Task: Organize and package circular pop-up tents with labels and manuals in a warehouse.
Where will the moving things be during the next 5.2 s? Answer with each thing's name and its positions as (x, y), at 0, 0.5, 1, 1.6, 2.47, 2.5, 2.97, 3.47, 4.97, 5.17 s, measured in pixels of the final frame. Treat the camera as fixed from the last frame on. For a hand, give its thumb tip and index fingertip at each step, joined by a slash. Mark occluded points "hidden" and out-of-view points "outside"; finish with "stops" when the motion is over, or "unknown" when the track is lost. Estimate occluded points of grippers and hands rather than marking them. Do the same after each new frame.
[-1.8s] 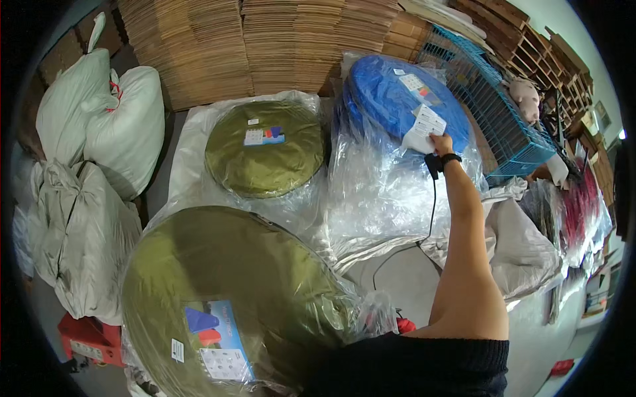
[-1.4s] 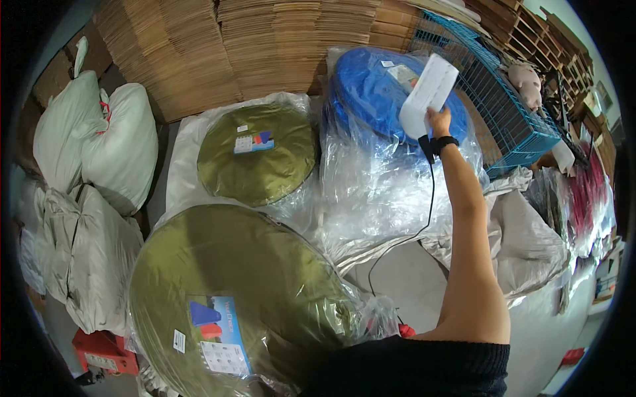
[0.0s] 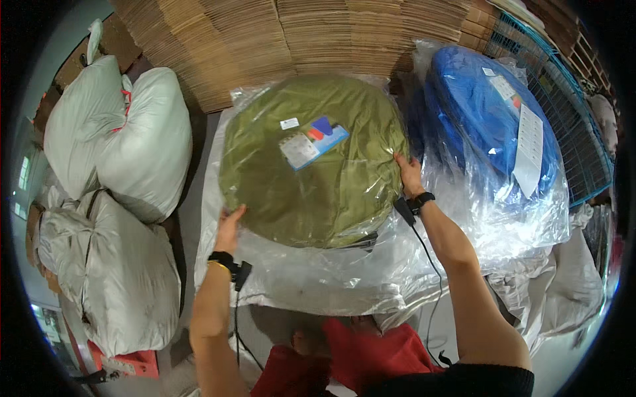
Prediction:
green round tent in plastic bag: (313, 161) (320, 164) (320, 168) (318, 165) (318, 165) (317, 165) (324, 163) (323, 167) (319, 169) (327, 164)
left hand: (245, 212)/(240, 204) (263, 229)/(264, 228) (272, 209)/(280, 208) (271, 201)/(280, 199) (269, 203)/(275, 202) (268, 203)/(275, 202) (267, 200)/(275, 197) (261, 223)/(264, 224) (276, 228)/(276, 227) (275, 222)/(277, 220)
right hand: (396, 156)/(397, 154) (386, 167)/(393, 166) (386, 175)/(392, 174) (393, 163)/(383, 168) unknown

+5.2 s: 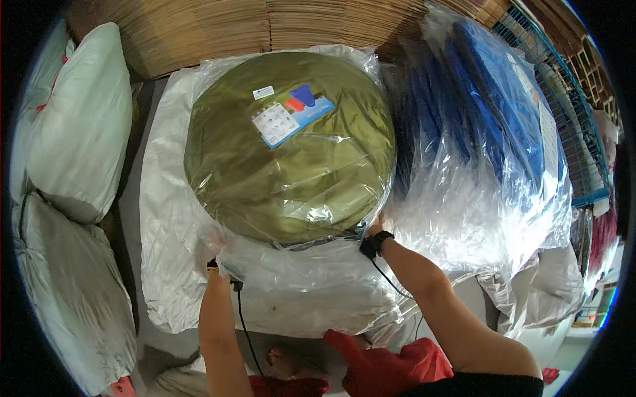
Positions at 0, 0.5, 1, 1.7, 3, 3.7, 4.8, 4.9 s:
green round tent in plastic bag: (290, 147) (276, 156) stops
open white woven sack: (182, 379) (182, 379) (182, 379) (182, 379) outside outside hidden hidden
left hand: (227, 223)/(228, 220) (221, 226)/(221, 223) (202, 237)/(201, 235) unknown
right hand: (367, 205)/(359, 204) (355, 212)/(343, 210) (378, 194)/(367, 189) (331, 287)/(322, 277) (413, 278)/(410, 272) (417, 274)/(413, 267) unknown

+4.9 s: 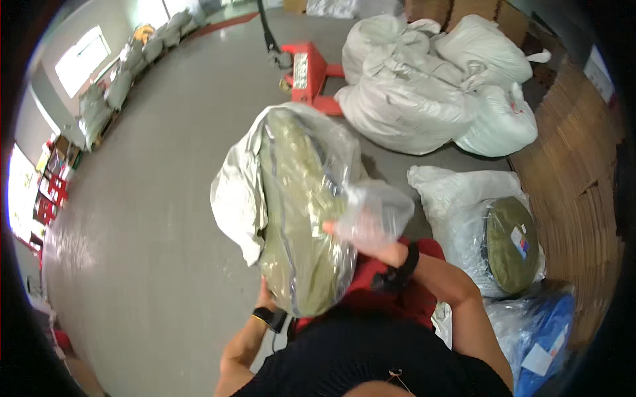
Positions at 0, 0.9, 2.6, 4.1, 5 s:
green round tent in plastic bag: (306, 210) (453, 113) (353, 156) (347, 223) (432, 144)
left hand: (263, 274)/(283, 270) (292, 199)/(296, 163) (156, 159)/(206, 182) (260, 241)/(265, 240) (285, 174)/(295, 164)
right hand: (331, 239)/(336, 225) (547, 239)/(541, 220) (509, 143)/(503, 126) (432, 203)/(432, 198) (538, 232)/(532, 221)

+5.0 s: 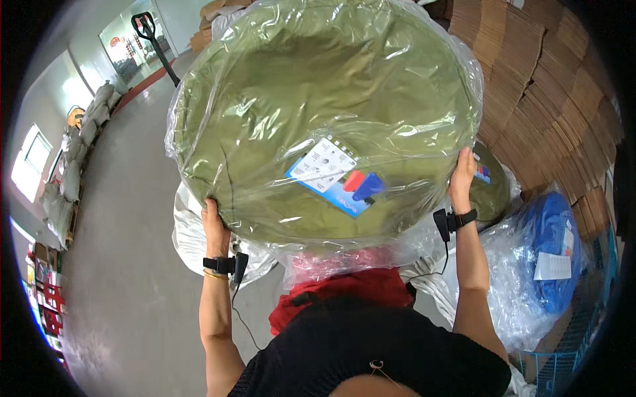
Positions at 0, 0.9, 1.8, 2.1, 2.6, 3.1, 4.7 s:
white label sheet: (553, 267) (553, 267) (553, 267) (553, 267) (553, 267) (553, 267) (542, 241)
green round tent in plastic bag: (326, 121) (323, 140) (341, 138) (338, 139) (334, 137) (307, 213) (320, 228)
left hand: (208, 197)/(217, 188) (225, 225)/(216, 217) (154, 78)/(170, 59) (154, 35)/(161, 20) (218, 196)/(205, 163) (238, 262)/(238, 255) (275, 306)/(275, 303)
right hand: (467, 149)/(457, 143) (395, 238)/(398, 226) (485, 148)/(477, 149) (484, 152)/(477, 151) (478, 148)/(471, 145) (396, 192)/(398, 186) (538, 251)/(539, 252)

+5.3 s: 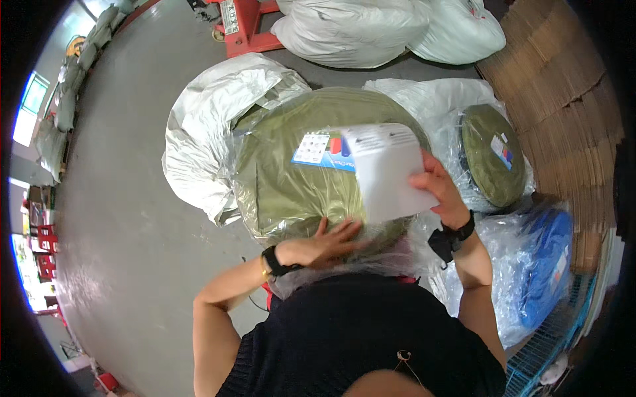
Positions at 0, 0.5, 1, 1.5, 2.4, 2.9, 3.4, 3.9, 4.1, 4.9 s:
white label sheet: (390, 171) (292, 190) (280, 183) (281, 199) (284, 206) (394, 183) (555, 273) (543, 284) stops
green round tent in plastic bag: (328, 171) (316, 172) (316, 172) (303, 172) (316, 172) (359, 151) (338, 169) (336, 173) (329, 173) (480, 142)
small white sticker: hidden hidden (303, 191) (301, 134) (292, 134) (292, 134) (292, 134) (292, 134) (289, 133) (481, 94)
left hand: (336, 256)/(362, 239) (309, 214)/(298, 178) (301, 210)/(296, 195) (309, 241)/(291, 207) (306, 256)/(291, 218) (332, 257)/(328, 194) (285, 249)/(293, 232) (230, 248)/(235, 248) (238, 206)/(250, 207) (433, 67)/(428, 73)
right hand: (417, 179)/(401, 151) (335, 200)/(325, 154) (326, 191)/(321, 177) (326, 133)/(323, 126) (373, 123)/(388, 115) (417, 191)/(412, 169) (556, 285)/(558, 285) (545, 254)/(549, 253) (464, 175)/(455, 169) (504, 209)/(500, 202)

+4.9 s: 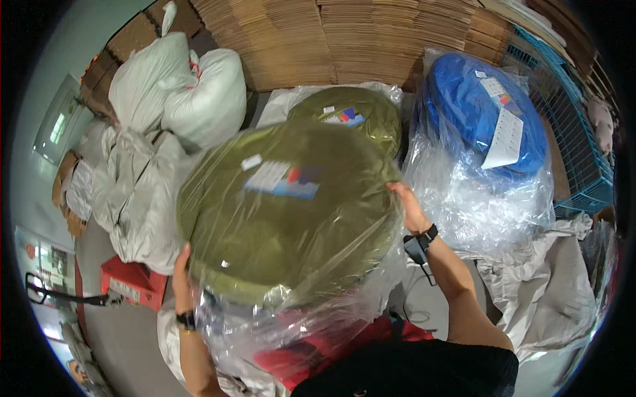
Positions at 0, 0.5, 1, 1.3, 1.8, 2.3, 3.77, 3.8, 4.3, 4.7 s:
green round tent in plastic bag: (290, 213) (345, 125) (341, 133) (339, 135) (333, 147) stops
green round tent in plastic bag: hidden hidden hidden hidden hidden (226, 345) (219, 380) (222, 386) (253, 395) (180, 358)
small white sticker: (251, 162) (333, 96) (332, 99) (328, 103) hidden hidden hidden hidden hidden hidden
left hand: (190, 250)/(200, 244) (297, 197)/(298, 191) (286, 219)/(287, 218) (265, 241)/(264, 240) (195, 316)/(197, 314) (252, 361)/(251, 361) outside outside outside outside/(246, 380)
right hand: (392, 187)/(383, 184) (400, 140)/(397, 140) (395, 149)/(396, 152) (387, 193)/(389, 197) (409, 249)/(411, 248) (406, 234)/(408, 234) (216, 350)/(213, 340) (210, 346)/(217, 338) (219, 382)/(220, 379) outside/(206, 380)

